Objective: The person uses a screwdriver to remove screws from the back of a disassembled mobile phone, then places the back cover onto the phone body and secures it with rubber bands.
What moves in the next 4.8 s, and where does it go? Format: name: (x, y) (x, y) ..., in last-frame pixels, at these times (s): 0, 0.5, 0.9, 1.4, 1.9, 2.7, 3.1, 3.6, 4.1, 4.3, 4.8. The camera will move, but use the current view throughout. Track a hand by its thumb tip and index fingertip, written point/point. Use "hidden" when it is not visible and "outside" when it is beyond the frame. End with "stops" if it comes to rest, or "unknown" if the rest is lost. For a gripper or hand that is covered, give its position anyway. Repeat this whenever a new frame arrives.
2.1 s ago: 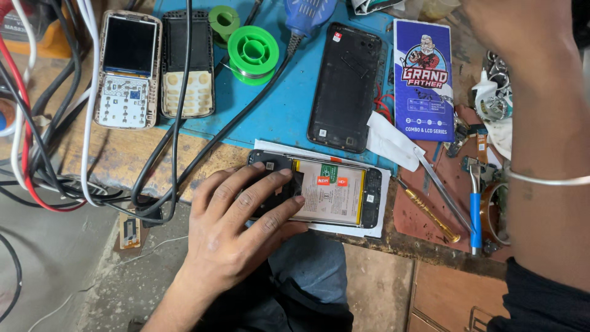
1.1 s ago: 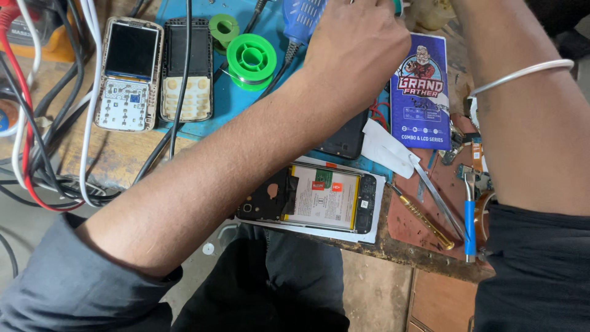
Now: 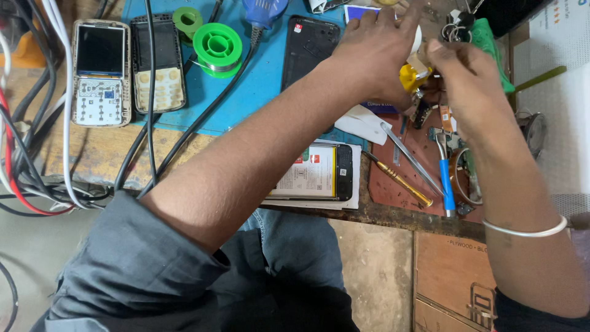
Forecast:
smartphone body: (300, 172) (300, 172) (300, 172) (300, 172) (300, 172) (300, 172) (300, 172) (300, 172) (300, 172) (278, 167) (282, 168)
yellow tape dispenser: (413, 72) (411, 74) (405, 71) (403, 70) (395, 79) (400, 72) (361, 63) stops
strip of translucent tape: hidden hidden hidden hidden (418, 91) (407, 98) (432, 114) (406, 186) (365, 216) (365, 191) (328, 170)
left hand: (395, 102)/outside (396, 93)/(411, 6) (396, 93)/(401, 12) (394, 92)/(395, 25) (416, 56)/(398, 19) (418, 79)/(402, 12) unknown
right hand: (431, 48)/(428, 51) (439, 48)/(427, 61) (433, 54)/(437, 61) (422, 92)/(417, 95) (430, 90)/(422, 93) (416, 101)/(412, 106) (478, 135)/(441, 124) (471, 233)/(409, 183) (377, 217)/(380, 205) (375, 198)/(381, 190) (340, 168)/(338, 160)

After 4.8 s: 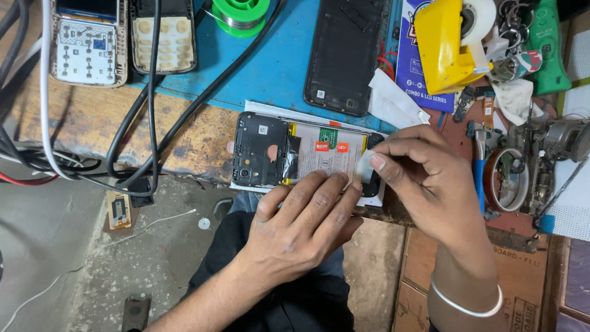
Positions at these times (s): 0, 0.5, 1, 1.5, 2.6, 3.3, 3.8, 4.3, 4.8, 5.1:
smartphone body: (309, 154) (307, 156) (306, 159) (305, 157) (312, 150) (267, 169) (261, 177) (297, 148) (297, 151) (299, 141)
dark phone back cover: (345, 53) (345, 53) (345, 53) (345, 53) (345, 53) (345, 53) (371, 42) (377, 52) (405, 52) (468, 59)
strip of translucent tape: (364, 166) (360, 159) (361, 161) (364, 159) (372, 176) (337, 213) (324, 221) (353, 196) (351, 203) (342, 218)
left hand: (357, 215)/(354, 182) (361, 225)/(358, 166) (369, 234)/(357, 178) (373, 222)/(356, 145) (309, 250)/(292, 224) (272, 207)/(251, 157) (261, 218)/(252, 178) (300, 182)/(293, 142) (300, 180)/(298, 146) (233, 157)/(309, 115)
right hand: (377, 164)/(376, 154) (371, 159)/(373, 146) (366, 146)/(382, 113) (377, 148)/(389, 108) (334, 210)/(350, 110) (396, 90)/(409, 87) (404, 51)/(410, 46) (423, 84)/(440, 54) (442, 86)/(454, 66) (504, 106)/(504, 76)

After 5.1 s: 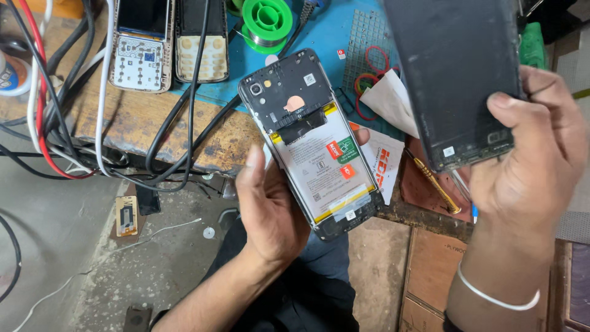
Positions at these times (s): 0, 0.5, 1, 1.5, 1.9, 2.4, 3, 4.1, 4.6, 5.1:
smartphone body: (311, 145) (329, 133) (341, 145) (335, 137) (352, 139) (421, 169) (405, 172) (348, 172) (390, 188) (411, 200)
dark phone back cover: (456, 65) (493, 96) (339, 127) (332, 127) (349, 134) (422, 157) (415, 164) (344, 159) (371, 179) (407, 192)
strip of translucent tape: (351, 207) (368, 190) hidden hidden hidden hidden hidden hidden hidden hidden
left hand: (259, 148)/(324, 117) (287, 124)/(343, 93) (309, 135)/(326, 86) (303, 131)/(301, 79) (322, 136)/(308, 84) (354, 189)/(409, 145) (353, 175)/(384, 153) (320, 181)/(322, 142) (365, 212)/(373, 161) (367, 217)/(382, 177)
right hand: (491, 113)/(491, 88) (566, 150)/(487, 108) (360, 192)/(369, 133) (348, 196)/(369, 149) (376, 192)/(394, 156) (442, 191)/(505, 159) (420, 188)/(439, 178) (392, 178)/(406, 156) (420, 196)/(443, 166) (433, 210)/(457, 183)

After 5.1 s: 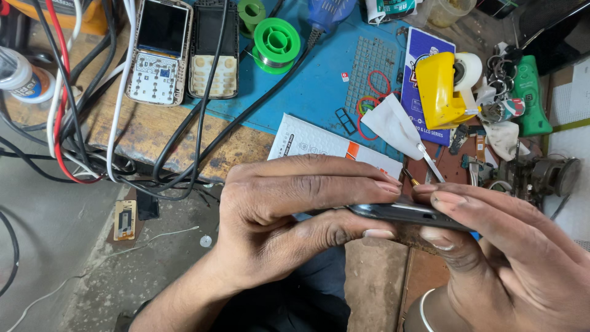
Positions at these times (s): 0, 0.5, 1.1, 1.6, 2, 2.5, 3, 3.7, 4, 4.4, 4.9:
smartphone body: (410, 217) (421, 231) (430, 233) (363, 183) (356, 192) (368, 195) (369, 185) (329, 173) (318, 172) (314, 177) (391, 219)
dark phone back cover: (410, 211) (421, 225) (432, 227) (363, 180) (356, 189) (371, 193) (370, 183) (329, 171) (318, 170) (314, 174) (393, 210)
left hand: (369, 232)/(384, 194) (375, 242)/(395, 212) (402, 250)/(417, 202) (409, 213)/(428, 162) (404, 225)/(422, 182) (380, 226)/(388, 181) (355, 198)/(366, 174) (311, 185)/(312, 159) (294, 190)/(300, 148) (290, 187)/(294, 158) (336, 227)/(353, 188)
right hand: (431, 228)/(454, 202) (448, 243)/(467, 220) (458, 241)/(473, 211) (419, 216)/(439, 183) (405, 209)/(426, 191) (422, 206)/(440, 189) (375, 194)/(388, 171) (341, 186)/(345, 162) (344, 187)/(349, 163) (337, 193)/(343, 166) (387, 219)/(418, 183)

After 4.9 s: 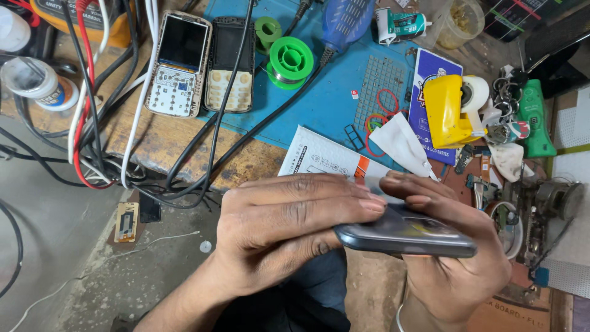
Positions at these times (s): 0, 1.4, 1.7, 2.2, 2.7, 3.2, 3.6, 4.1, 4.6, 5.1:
smartphone body: (404, 235) (355, 200) (349, 196) (361, 184) (389, 187) (385, 193) (343, 181) (371, 243) (259, 169) (265, 196)
dark phone back cover: (406, 227) (357, 196) (350, 192) (361, 181) (390, 185) (387, 190) (343, 179) (371, 237) (321, 211) (280, 188)
left hand: (350, 241)/(369, 204) (330, 213)/(335, 185) (318, 207)/(324, 180) (344, 194)/(348, 166) (369, 193)/(382, 175) (364, 193)/(378, 173) (288, 179)/(288, 153) (311, 257)/(324, 224) (264, 204)/(251, 163) (272, 230)/(261, 181)
right hand: (398, 235)/(430, 201) (382, 213)/(396, 186) (394, 214)/(407, 192) (385, 197)/(399, 179) (391, 196)/(405, 179) (403, 201)/(419, 180) (405, 206)/(423, 190) (434, 258)/(458, 231) (357, 222)/(361, 190) (347, 277)/(364, 253)

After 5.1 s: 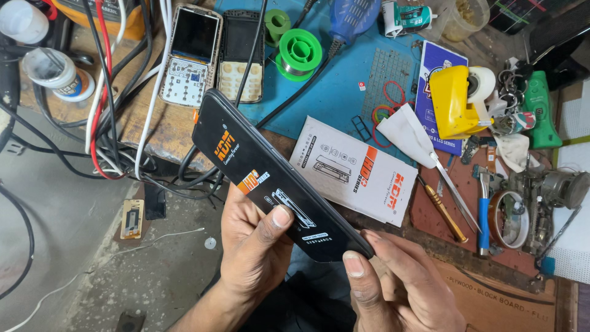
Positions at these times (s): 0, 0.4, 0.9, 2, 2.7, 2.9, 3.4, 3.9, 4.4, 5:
smartphone body: (277, 180) (245, 187) (260, 195) (282, 196) (284, 194) (293, 195) (301, 196) (299, 194) (302, 192) (334, 241)
dark phone back cover: (290, 172) hidden hidden hidden hidden hidden hidden hidden hidden (334, 238)
black SIM tray: (360, 128) (360, 128) (359, 118) (315, 212) (322, 214) (329, 216) (330, 218) (329, 216) (328, 218) (373, 230)
small red and white SIM card: (361, 87) (361, 87) (361, 87) (361, 87) (363, 187) (348, 214) (345, 211) (344, 210) (343, 214) hidden
left hand: (284, 211)/(272, 166) (256, 220)/(239, 165) (268, 228)/(211, 155) (294, 225)/(294, 224) (302, 227)/(297, 225) (309, 231)/(305, 225) (315, 231)/(309, 223) (311, 228)/(306, 222) (315, 231)/(308, 219) (291, 280)/(295, 270)
right hand: (355, 258)/(371, 236) (405, 120)/(409, 104) (364, 126)/(368, 117) (367, 90)/(367, 75) (378, 187)/(373, 170) (361, 219)/(355, 193) (357, 216)/(354, 196) (354, 218)/(352, 197) (347, 225)/(346, 203) (397, 240)/(413, 217)

